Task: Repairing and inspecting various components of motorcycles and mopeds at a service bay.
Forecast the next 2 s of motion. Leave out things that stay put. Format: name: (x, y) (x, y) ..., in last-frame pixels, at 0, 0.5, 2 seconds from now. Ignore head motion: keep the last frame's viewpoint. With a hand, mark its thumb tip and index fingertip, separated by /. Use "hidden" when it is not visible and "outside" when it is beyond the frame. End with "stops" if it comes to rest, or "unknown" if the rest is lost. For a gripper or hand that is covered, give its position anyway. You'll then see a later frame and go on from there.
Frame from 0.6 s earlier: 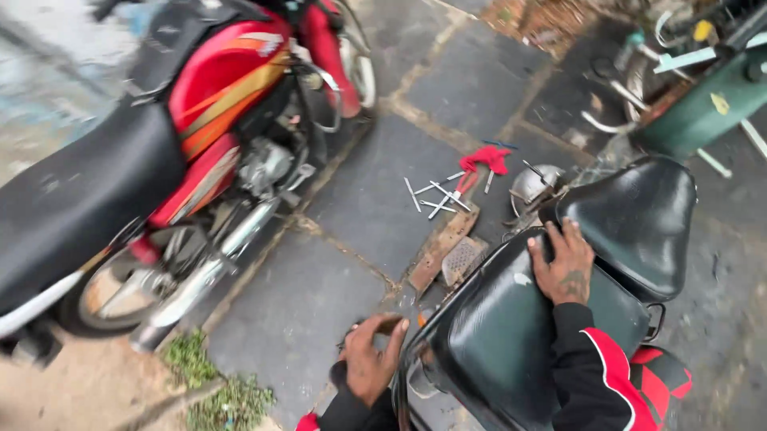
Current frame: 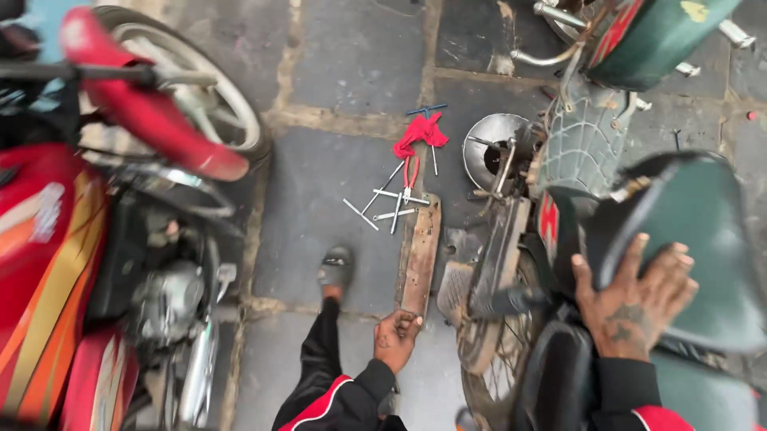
left hand: (419, 317)/(414, 319) (389, 266)/(385, 270) outside
right hand: (578, 261)/(641, 240) (647, 323)/(715, 321) (615, 64)/(620, 76)

